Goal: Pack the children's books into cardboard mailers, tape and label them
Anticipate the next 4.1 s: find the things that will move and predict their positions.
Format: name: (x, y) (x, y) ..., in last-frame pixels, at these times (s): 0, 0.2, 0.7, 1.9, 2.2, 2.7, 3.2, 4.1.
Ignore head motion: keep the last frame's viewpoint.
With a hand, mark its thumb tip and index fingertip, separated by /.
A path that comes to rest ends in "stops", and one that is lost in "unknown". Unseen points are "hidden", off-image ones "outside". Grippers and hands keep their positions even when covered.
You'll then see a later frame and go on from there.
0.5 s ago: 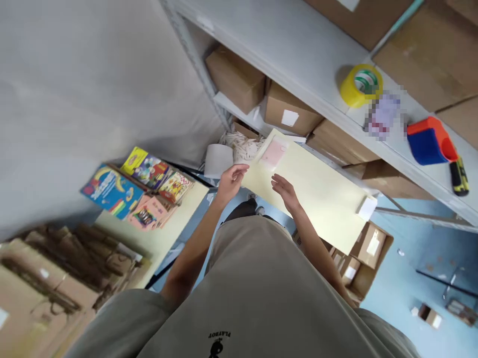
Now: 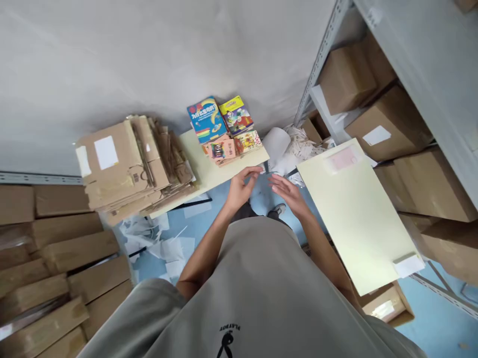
flattened cardboard box with white labels: (111, 162) (111, 162) (111, 162) (110, 164) (113, 164) (104, 165) (111, 165) (86, 162)
left hand: (260, 173)/(263, 171) (223, 173)/(230, 171) (154, 193)/(137, 173) (127, 182)/(140, 176) (153, 193)/(150, 180) (124, 180)/(130, 176) (161, 183)/(152, 173) (100, 188)/(90, 176)
right hand: (272, 187)/(269, 175) (235, 185)/(237, 177) (141, 187)/(154, 183) (152, 188)/(157, 184) (143, 187)/(147, 184) (158, 187)/(166, 182) (196, 187)/(201, 185) (141, 188)/(150, 189)

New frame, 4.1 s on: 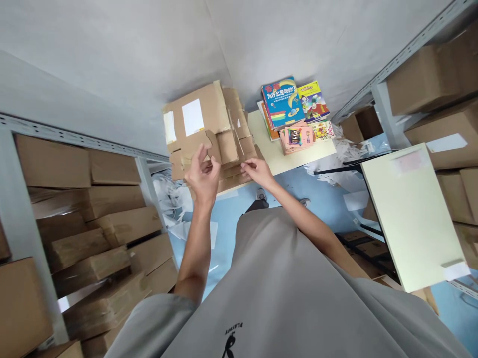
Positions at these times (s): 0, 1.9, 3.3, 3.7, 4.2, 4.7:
small brown cardboard mailer box: hidden (458, 192) (460, 227) (451, 223) (450, 224) (453, 222)
flattened cardboard box with white labels: (196, 127) (247, 124) stops
left hand: (212, 157)/(203, 143) (446, 179)/(426, 178) (463, 211)/(446, 204) (445, 196)/(433, 198) (429, 197)/(429, 192) (439, 195)/(427, 195)

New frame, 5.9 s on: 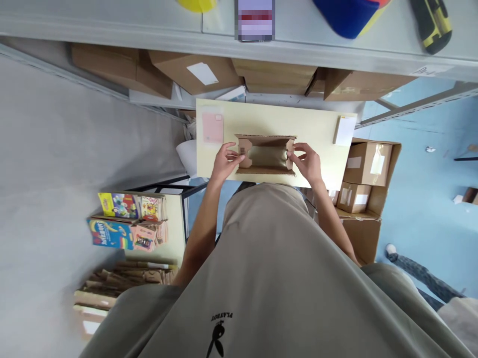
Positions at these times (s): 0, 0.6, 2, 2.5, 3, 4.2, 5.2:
small brown cardboard mailer box: (266, 154) (265, 153) (266, 150) (265, 149) (265, 145) (267, 147) (255, 140)
orange and blue tape dispenser: (350, 15) (350, 15) (350, 15) (350, 15) (350, 15) (350, 15) outside
left hand: (245, 154)/(236, 145) (239, 171)/(245, 153) (244, 147)/(238, 133) (242, 145)/(251, 149) (247, 137)/(246, 141) (249, 141)/(247, 130) (281, 78)/(293, 69)
right hand: (288, 150)/(290, 147) (285, 178)/(285, 145) (288, 148)/(295, 130) (291, 146)/(276, 148) (289, 137)/(283, 141) (293, 143)/(296, 138) outside

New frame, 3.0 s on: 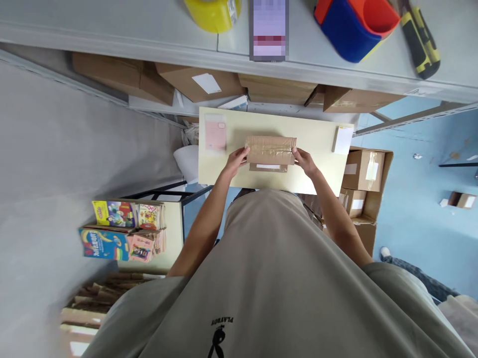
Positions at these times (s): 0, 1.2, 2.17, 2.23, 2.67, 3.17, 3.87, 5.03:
orange and blue tape dispenser: (355, 27) (355, 27) (356, 13) (354, 11) (360, 19) (283, 137) (273, 168) (263, 120)
left hand: (251, 146)/(249, 150) (253, 150)/(251, 139) (291, 96)/(301, 88) (298, 81)/(313, 62) (291, 101)/(302, 86) (270, 161)/(264, 157) (259, 156)/(254, 156) (240, 144)/(238, 152)
right hand: (293, 147)/(286, 150) (297, 152)/(298, 147) (351, 26)/(362, 11) (344, 18)/(360, 7) (334, 55)/(336, 44) (271, 158)/(274, 141) (276, 183)/(277, 165) (256, 122)/(283, 118)

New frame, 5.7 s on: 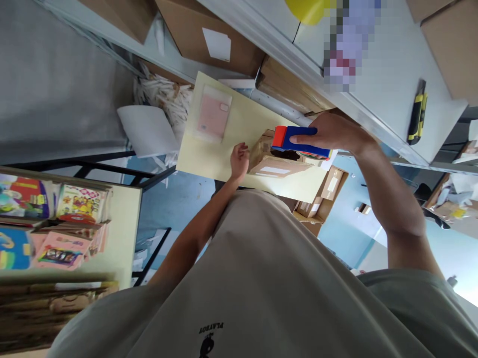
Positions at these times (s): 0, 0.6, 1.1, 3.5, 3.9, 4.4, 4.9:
small brown cardboard mailer box: (276, 159) (280, 164) hidden (278, 151) (281, 148) (280, 149) (282, 155)
orange and blue tape dispenser: (300, 141) (296, 151) (297, 152) (299, 148) (327, 143) (304, 145) (303, 160)
left hand: (250, 146)/(247, 143) (275, 162)/(266, 148) unknown
right hand: (288, 141)/(307, 142) (283, 154)/(305, 157) (280, 154)/(299, 150) (289, 148)/(301, 145) (320, 145)/(335, 146) (300, 146)/(311, 143) (302, 163)/(307, 164)

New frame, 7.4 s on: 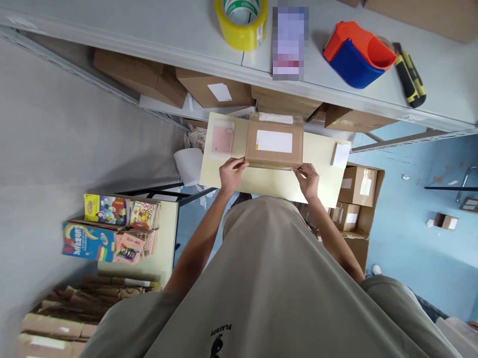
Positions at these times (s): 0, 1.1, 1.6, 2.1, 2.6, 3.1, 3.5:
pink book in white foam sleeve: (223, 138) (223, 138) (223, 138) (223, 138) (222, 134) (211, 130) (238, 130)
small brown cardboard mailer box: (274, 142) (268, 164) (270, 163) (275, 160) (275, 165) stops
left hand: (246, 164)/(246, 161) (244, 158)/(243, 160) (244, 169)/(245, 163) (247, 158)/(244, 161) (236, 151)/(227, 141) (218, 139)/(217, 137) (232, 153)/(232, 145)
right hand: (294, 167)/(293, 168) (294, 162)/(289, 168) (291, 160)/(294, 164) (298, 156)/(299, 165) (306, 160)/(308, 159) (296, 156)/(295, 153) (260, 155)/(257, 143)

